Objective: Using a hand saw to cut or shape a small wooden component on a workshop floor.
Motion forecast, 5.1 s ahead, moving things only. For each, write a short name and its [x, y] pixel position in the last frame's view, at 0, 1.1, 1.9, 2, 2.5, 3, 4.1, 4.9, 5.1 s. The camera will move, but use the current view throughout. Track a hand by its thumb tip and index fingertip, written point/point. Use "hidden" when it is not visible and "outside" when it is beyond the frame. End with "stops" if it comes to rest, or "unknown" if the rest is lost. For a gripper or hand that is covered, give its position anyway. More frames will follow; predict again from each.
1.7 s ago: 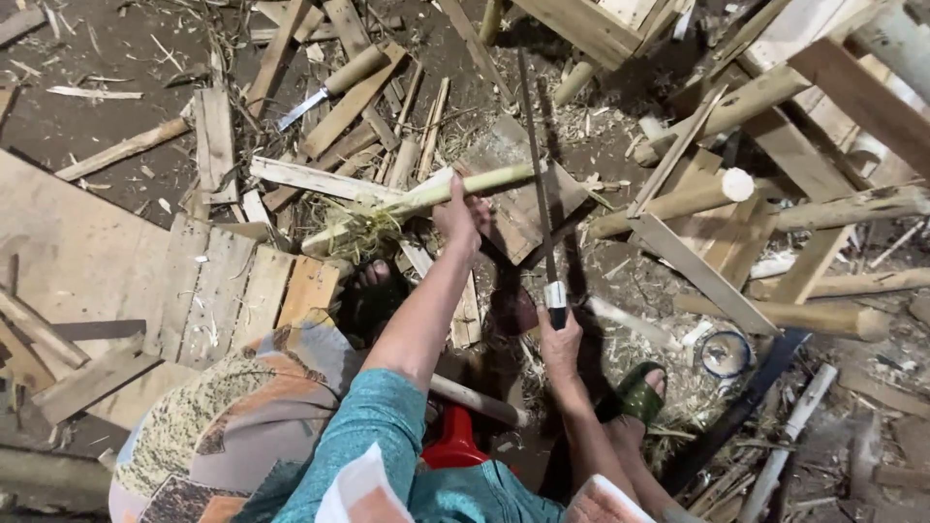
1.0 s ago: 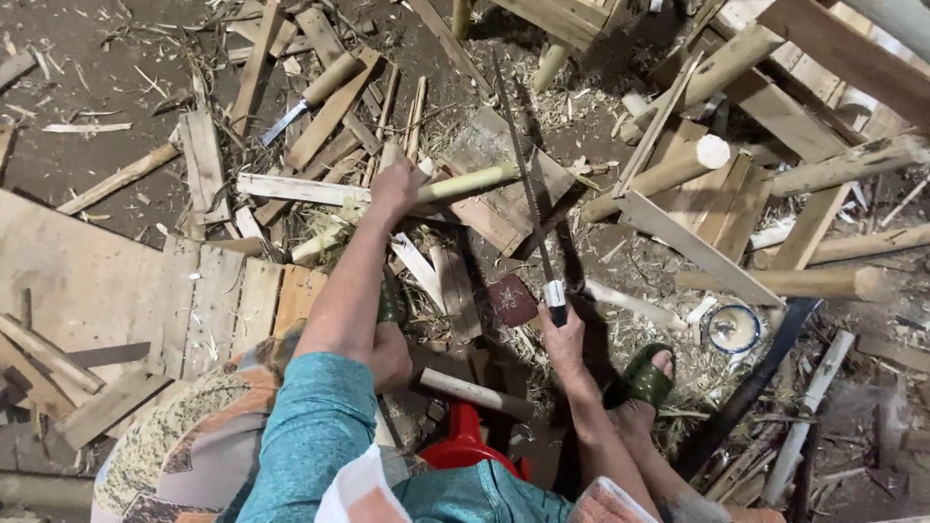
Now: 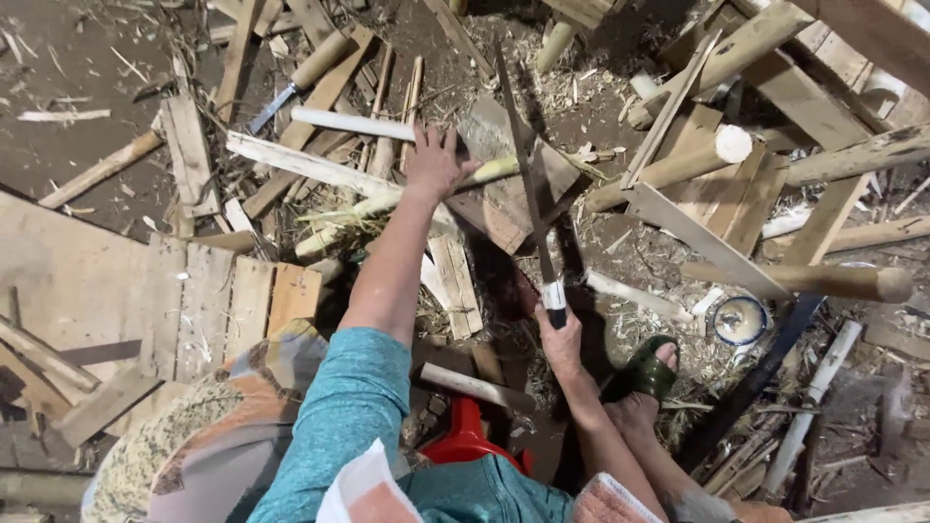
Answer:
hand saw with black and white handle: [533, 211] [528, 208] [523, 178] [523, 178] [518, 181] [510, 177] [511, 185] [512, 180] [516, 196]
smooth white wooden dowel: [356, 125] [366, 127] [364, 128] [363, 117] [431, 179] [440, 172] stops
greenish stick with frayed bark: [407, 198] [410, 186] [394, 173] [394, 173] [394, 173] [406, 215] [390, 207] stops
left hand: [482, 162]/[454, 129] [478, 171]/[478, 166] [406, 136]/[422, 121] [410, 126]/[416, 123] [471, 183]/[474, 156] [463, 163]/[463, 152] [466, 154]/[461, 154] stops
right hand: [540, 305]/[544, 307] [537, 280]/[546, 289] [531, 274]/[539, 287] [530, 275]/[537, 289] [519, 268]/[529, 276] [510, 261]/[519, 272] [518, 266]/[526, 273] [520, 263]/[528, 269] [526, 279]/[534, 280]

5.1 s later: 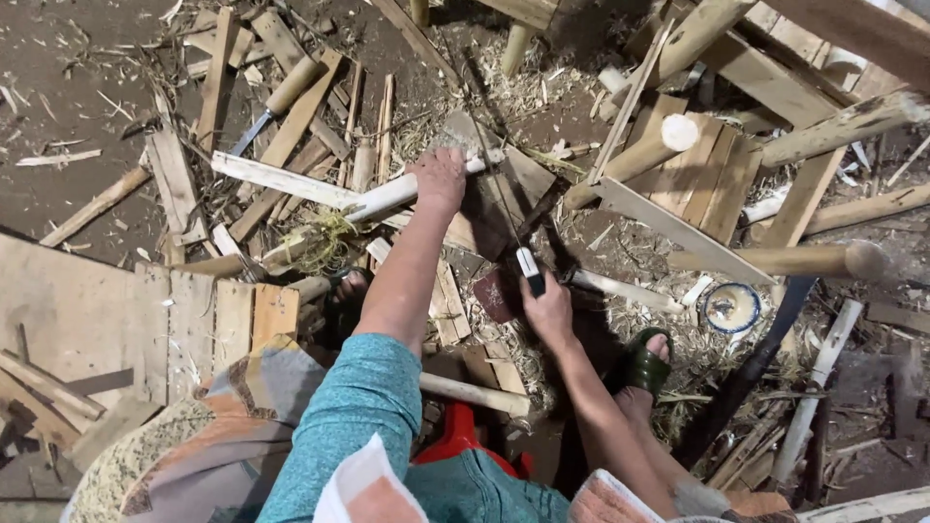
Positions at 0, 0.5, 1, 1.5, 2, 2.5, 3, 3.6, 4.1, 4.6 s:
hand saw with black and white handle: [503, 200] [500, 186] [492, 177] [495, 179] [497, 190] [504, 206] [508, 213] [496, 181] [492, 167] [497, 172]
right hand: [519, 284]/[528, 283] [513, 266]/[524, 270] [507, 255]/[518, 264] [507, 260]/[516, 268] [512, 274]/[519, 277] [522, 290]/[531, 292] [526, 293]/[535, 295] [514, 261]/[524, 269] [509, 250]/[514, 259] [508, 254]/[516, 264]

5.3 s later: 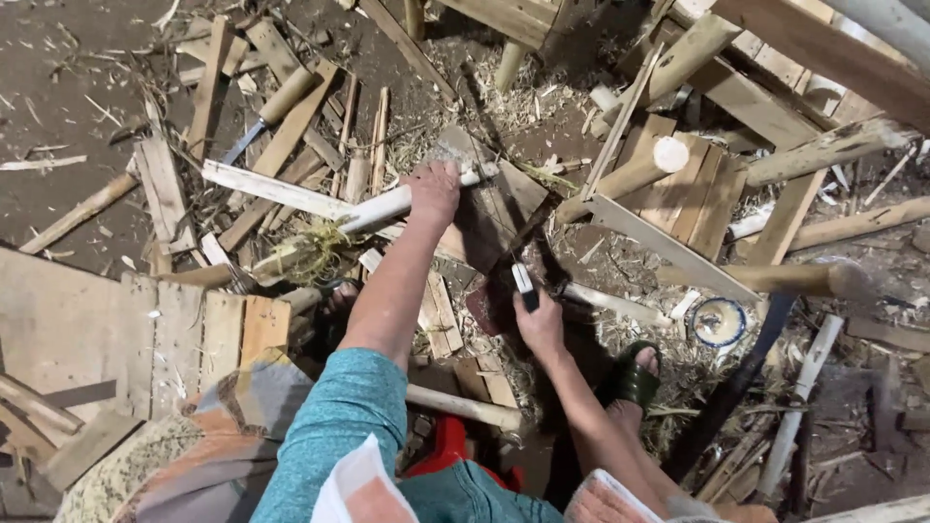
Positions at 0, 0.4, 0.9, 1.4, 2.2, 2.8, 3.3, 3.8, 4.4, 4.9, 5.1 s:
hand saw with black and white handle: [501, 215] [510, 224] [506, 213] [502, 194] [510, 218] [499, 184] [525, 207] [510, 206] [512, 227] [506, 201] [513, 214]
left hand: [454, 177]/[444, 177] [456, 177]/[448, 175] [457, 176]/[452, 175] [454, 175]/[450, 171] [458, 175]/[454, 173] [463, 176]/[458, 174] [463, 177]/[454, 173] [464, 182]/[457, 170] [461, 172]/[457, 170] [465, 170]/[461, 167] [468, 170]/[464, 165]
right hand: [514, 297]/[522, 300] [521, 307]/[529, 315] [518, 297]/[525, 304] [514, 277]/[522, 284] [525, 304]/[533, 309] [511, 264]/[520, 268] [531, 290]/[537, 292] [526, 296]/[532, 294] [532, 311]/[540, 309] [524, 287]/[531, 293] [525, 299]/[535, 305]

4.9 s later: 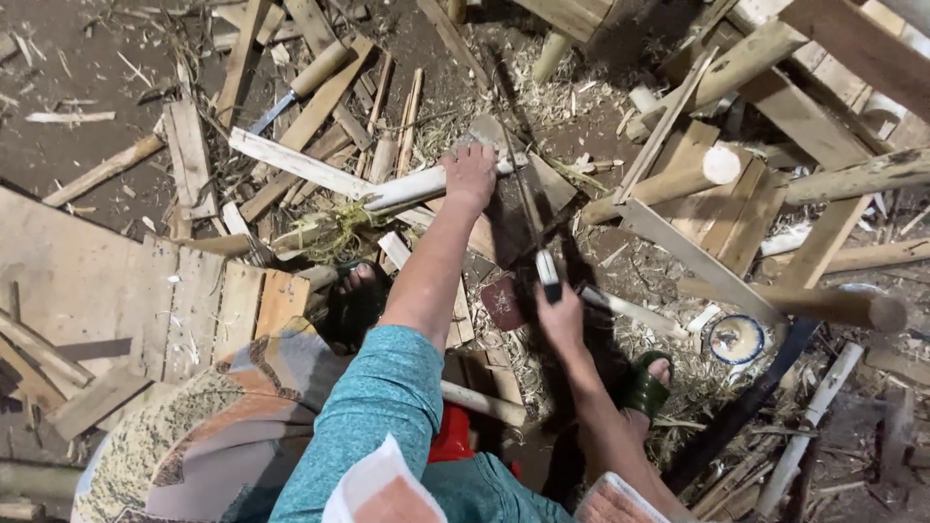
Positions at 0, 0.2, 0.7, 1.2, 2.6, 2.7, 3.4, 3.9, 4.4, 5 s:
hand saw with black and white handle: [527, 200] [533, 214] [527, 191] [521, 186] [521, 169] [530, 200] [525, 175] [526, 178] [523, 165] [556, 191]
smooth white wooden dowel: [440, 179] [446, 179] [446, 182] [444, 194] [443, 180] [441, 183] [445, 182] [446, 183] [441, 190] [447, 213]
greenish stick with frayed bark: [368, 214] [371, 214] [373, 218] [367, 231] [369, 221] [367, 222] [370, 221] [374, 223] [372, 229] [403, 215]
left hand: [489, 165]/[485, 162] [492, 165]/[488, 160] [492, 165]/[489, 161] [493, 179]/[490, 175] [489, 163]/[489, 161] [491, 165]/[489, 161] [496, 165]/[494, 161] [495, 162]/[492, 159] [497, 170]/[492, 167] [493, 205]/[497, 179]
right hand: [537, 288]/[543, 294] [537, 300]/[546, 307] [529, 271]/[538, 279] [528, 268]/[534, 277] [526, 257]/[535, 260] [537, 291]/[544, 293] [530, 260]/[536, 270] [530, 262]/[537, 266] [528, 254]/[534, 266] [551, 278]/[556, 290]

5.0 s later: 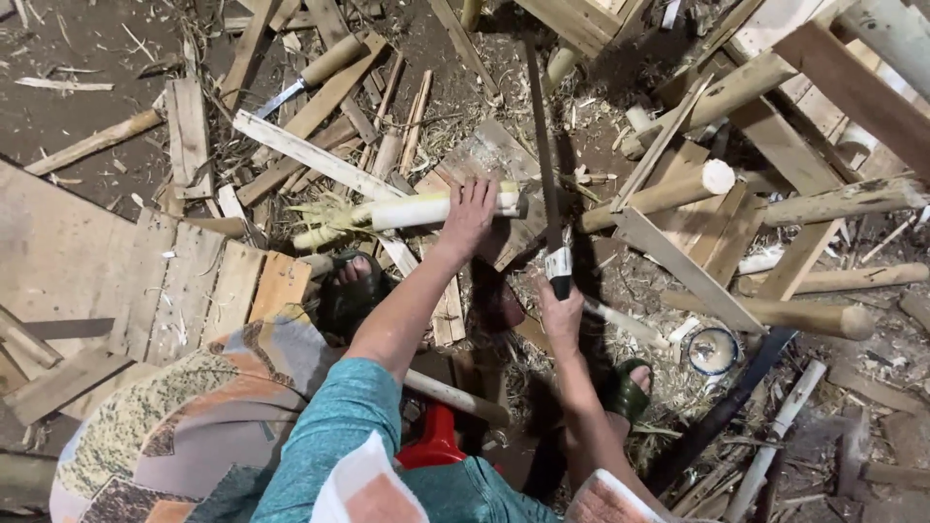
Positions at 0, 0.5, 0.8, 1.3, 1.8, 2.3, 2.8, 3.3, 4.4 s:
hand saw with black and white handle: [549, 196] [528, 212] [530, 218] [528, 216] [528, 208] [527, 223] [524, 223] [523, 195] [522, 203]
smooth white wooden dowel: [443, 209] [443, 208] [444, 207] [442, 204] [440, 194] [442, 207] [438, 218] [439, 193] [427, 182]
greenish stick with frayed bark: [400, 208] [402, 204] [401, 203] [400, 195] [366, 211] [366, 219] [402, 210] [400, 192] [362, 209]
long flat white wooden slat: [334, 169] [334, 169] [334, 169] [334, 169] [334, 169] [361, 173] [362, 163] stops
left hand: [489, 205]/[494, 180] [496, 200]/[494, 183] [495, 200]/[491, 186] [493, 197]/[493, 180] [482, 181]/[488, 168] [477, 206]/[462, 163] [470, 218]/[467, 192] [470, 191]/[472, 160] [472, 169]/[469, 164]
right hand: [539, 280]/[543, 292] [530, 302]/[536, 309] [536, 306]/[541, 316] [531, 307]/[538, 316] [530, 297]/[537, 308] [526, 308]/[533, 308] [526, 308]/[531, 316] [526, 280]/[531, 287] [528, 285]/[536, 291]

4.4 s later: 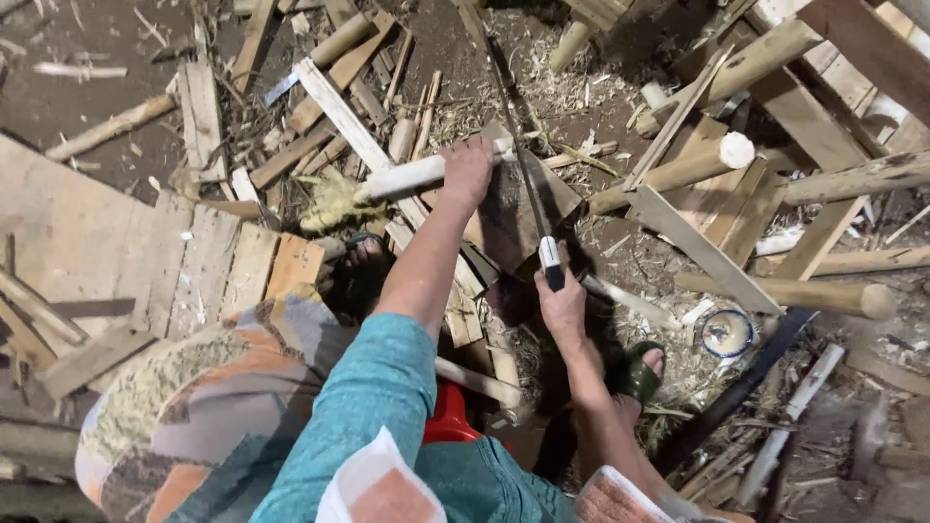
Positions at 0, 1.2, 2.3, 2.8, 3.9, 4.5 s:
hand saw with black and white handle: [532, 189] [524, 175] [531, 178] [527, 176] [527, 173] [524, 169]
smooth white wooden dowel: [436, 169] [434, 177] [438, 191] [434, 181] [442, 182] [446, 186]
left hand: [482, 155]/[478, 150] [479, 167]/[483, 154] [487, 176]/[489, 171] [487, 168]/[488, 161] stops
right hand: [537, 272]/[545, 278] [524, 255]/[534, 261] [537, 266]/[539, 269] [525, 256]/[535, 256] [532, 253]/[538, 255] [531, 250]/[538, 254]

